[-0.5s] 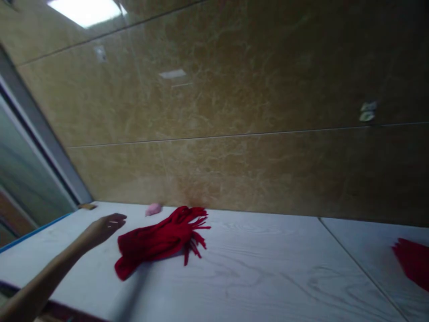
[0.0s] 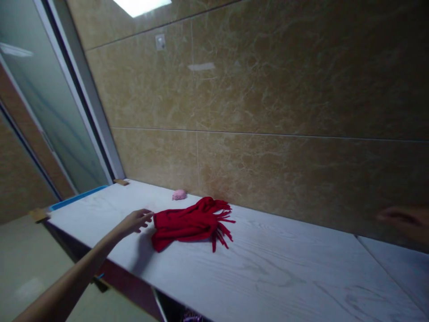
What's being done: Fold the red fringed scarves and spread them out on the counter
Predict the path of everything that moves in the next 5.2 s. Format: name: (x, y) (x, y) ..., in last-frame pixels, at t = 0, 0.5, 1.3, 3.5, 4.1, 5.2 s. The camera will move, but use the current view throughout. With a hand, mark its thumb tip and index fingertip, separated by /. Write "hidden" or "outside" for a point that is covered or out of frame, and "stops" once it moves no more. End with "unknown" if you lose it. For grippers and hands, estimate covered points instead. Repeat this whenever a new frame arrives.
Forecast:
long red fringed scarf: (190, 225) (190, 225) (222, 247) (211, 241) (222, 244) (230, 253)
left hand: (157, 215)/(153, 218) (157, 219)/(154, 226) (321, 257)/(329, 241) unknown
right hand: (370, 188)/(358, 197) (214, 241)/(209, 243) unknown

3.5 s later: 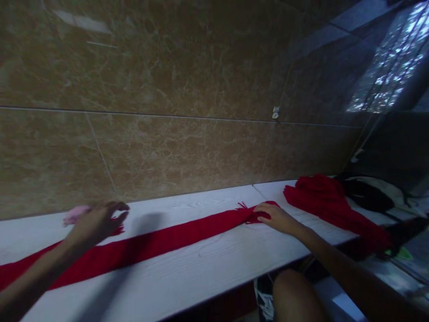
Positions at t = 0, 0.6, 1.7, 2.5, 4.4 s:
long red fringed scarf: (147, 246) (163, 241) (174, 242) (201, 245) (190, 236)
right hand: (257, 218)/(251, 214) (267, 208)/(260, 204) (269, 211)/(272, 216) (249, 225)/(248, 227) (255, 230)/(255, 230)

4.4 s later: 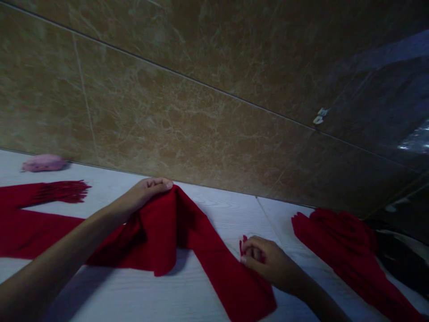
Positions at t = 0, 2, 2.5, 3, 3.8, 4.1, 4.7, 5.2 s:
long red fringed scarf: (160, 234) (103, 238) (103, 240) (119, 235) (124, 227) (140, 243) (139, 261) (150, 259)
left hand: (174, 186)/(171, 192) (164, 273)/(168, 270) (165, 273)/(168, 272) (172, 274)/(173, 274) (187, 258)/(188, 259) (191, 247)/(191, 248) (194, 242)/(190, 243) (190, 250)/(194, 236)

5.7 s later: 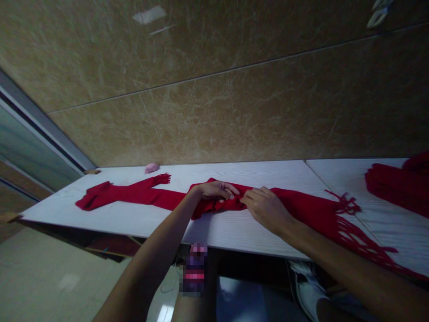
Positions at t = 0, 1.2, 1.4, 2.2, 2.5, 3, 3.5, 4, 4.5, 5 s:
long red fringed scarf: (217, 204) (207, 204) (207, 205) (206, 205) (206, 205) (207, 206) (198, 191) (220, 204) (219, 205) (226, 191)
left hand: (234, 201)/(238, 196) (236, 199)/(236, 198) (236, 199)/(236, 198) (231, 191)/(231, 191) (231, 191)/(230, 190) (232, 189)/(231, 190) (233, 197)/(236, 201) (219, 195)/(215, 194) (218, 195)/(213, 190) (218, 171)/(219, 173)
right hand: (246, 202)/(241, 203) (225, 213)/(227, 214) (224, 212)/(225, 214) (229, 204)/(227, 208) (229, 205)/(225, 206) (230, 208)/(227, 208) unknown

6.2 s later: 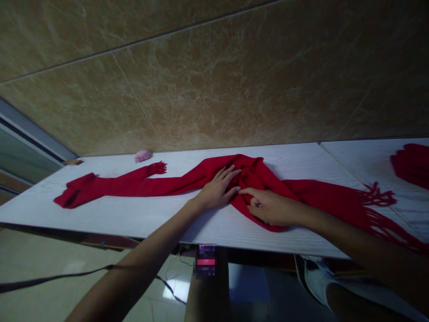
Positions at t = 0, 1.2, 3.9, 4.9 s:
long red fringed scarf: (231, 170) (228, 172) (223, 192) (219, 188)
left hand: (239, 188)/(241, 171) (260, 201)/(259, 194) (165, 200)/(162, 204) (188, 187)/(190, 188)
right hand: (247, 206)/(237, 196) (276, 182)/(268, 180) (368, 165)/(376, 171) (204, 200)/(204, 202)

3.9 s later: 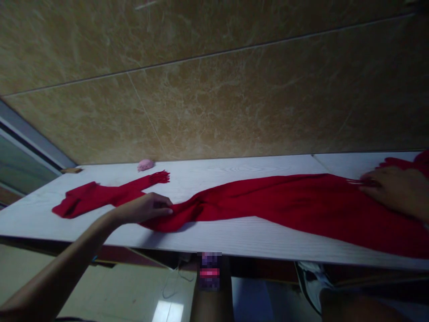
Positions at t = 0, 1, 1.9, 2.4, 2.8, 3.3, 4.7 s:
long red fringed scarf: (228, 200) (224, 197) (232, 195) (236, 181) (223, 198) (225, 205) (213, 195)
left hand: (174, 208)/(169, 212) (194, 195)/(195, 197) (202, 155)/(204, 156) (214, 172)/(216, 160) (198, 200)/(201, 198) (215, 235)/(216, 231) (140, 159)/(143, 162)
right hand: (358, 176)/(364, 181) (210, 209)/(209, 211) (217, 238)/(215, 240) (227, 200)/(221, 198) (238, 203)/(236, 189) (255, 191)/(253, 181) (223, 231)/(220, 239)

